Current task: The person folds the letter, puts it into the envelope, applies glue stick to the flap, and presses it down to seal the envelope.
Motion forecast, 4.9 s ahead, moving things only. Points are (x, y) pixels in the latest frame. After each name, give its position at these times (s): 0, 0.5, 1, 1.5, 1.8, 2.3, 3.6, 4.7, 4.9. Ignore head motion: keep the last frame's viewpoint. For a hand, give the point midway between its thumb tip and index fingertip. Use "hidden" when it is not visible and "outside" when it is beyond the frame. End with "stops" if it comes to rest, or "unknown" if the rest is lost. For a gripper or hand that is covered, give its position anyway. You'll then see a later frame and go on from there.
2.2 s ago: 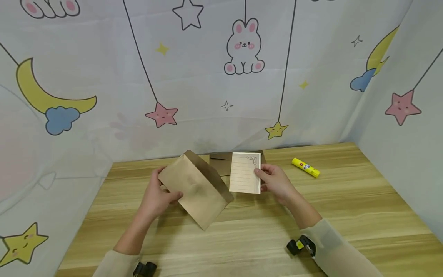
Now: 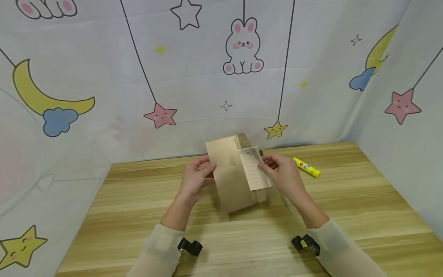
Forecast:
brown paper envelope: (233, 175) (236, 177) (241, 178) (243, 181) (240, 178) (221, 157) (241, 165) (243, 161) (243, 161)
folded lined letter: (254, 168) (254, 171) (256, 174) (258, 188) (254, 181) hidden hidden hidden hidden
left hand: (212, 161) (214, 162) (218, 163) (221, 165) (218, 165) (200, 160) (226, 164) (220, 163) (221, 163)
right hand: (255, 162) (253, 165) (251, 168) (249, 171) (249, 169) (255, 163) (254, 167) stops

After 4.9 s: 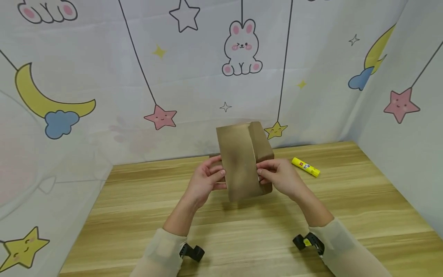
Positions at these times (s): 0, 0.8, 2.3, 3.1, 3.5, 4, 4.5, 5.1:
brown paper envelope: (243, 162) (221, 152) (240, 195) stops
yellow glue stick: (305, 167) (305, 167) (305, 167) (305, 167) (305, 167) (305, 167) (298, 165) (294, 165)
left hand: (221, 164) (213, 164) (205, 197) (205, 200) (202, 188) (207, 171) (215, 170) (214, 170)
right hand: (252, 169) (248, 169) (265, 190) (264, 193) (267, 184) (287, 163) (294, 161) (292, 166)

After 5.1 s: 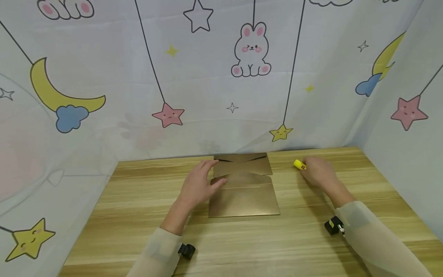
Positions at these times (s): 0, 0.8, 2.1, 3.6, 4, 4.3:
yellow glue stick: (302, 166) (262, 169) (238, 177) stops
yellow glue stick cap: hidden (265, 157) (247, 175) stops
left hand: (219, 170) (228, 173) (231, 179) stops
right hand: (297, 169) (258, 164) (243, 173) (242, 175) stops

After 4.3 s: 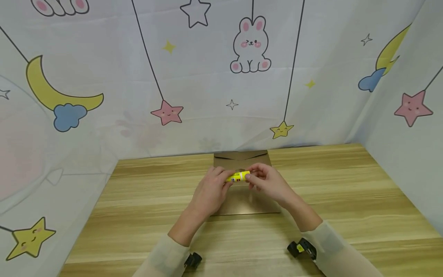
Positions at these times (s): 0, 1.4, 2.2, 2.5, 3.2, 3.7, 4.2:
yellow glue stick: (236, 177) (235, 177) (228, 172) stops
yellow glue stick cap: (247, 175) (247, 175) (273, 159) (295, 158) (308, 164) stops
left hand: (230, 178) (229, 178) (226, 173) (225, 172) stops
right hand: (241, 174) (242, 174) (267, 157) (287, 157) (301, 163) (285, 155) (249, 168)

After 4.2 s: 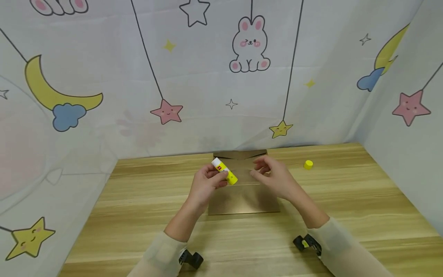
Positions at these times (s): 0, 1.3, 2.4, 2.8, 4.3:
right hand: (248, 168) (233, 178) stops

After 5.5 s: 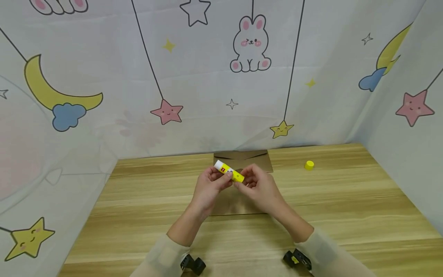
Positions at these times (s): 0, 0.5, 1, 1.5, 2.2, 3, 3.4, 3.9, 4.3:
yellow glue stick: (229, 172) (229, 172) (229, 172) (229, 171) (229, 171) (249, 160) (260, 165) (261, 172) (256, 178)
left hand: (226, 170) (226, 171) (226, 171) (226, 170) (227, 171) (222, 168) (219, 179) (224, 194) unknown
right hand: (234, 179) (234, 179) (234, 180) (233, 179) (235, 178) (252, 162) (259, 163) (258, 170) (249, 173)

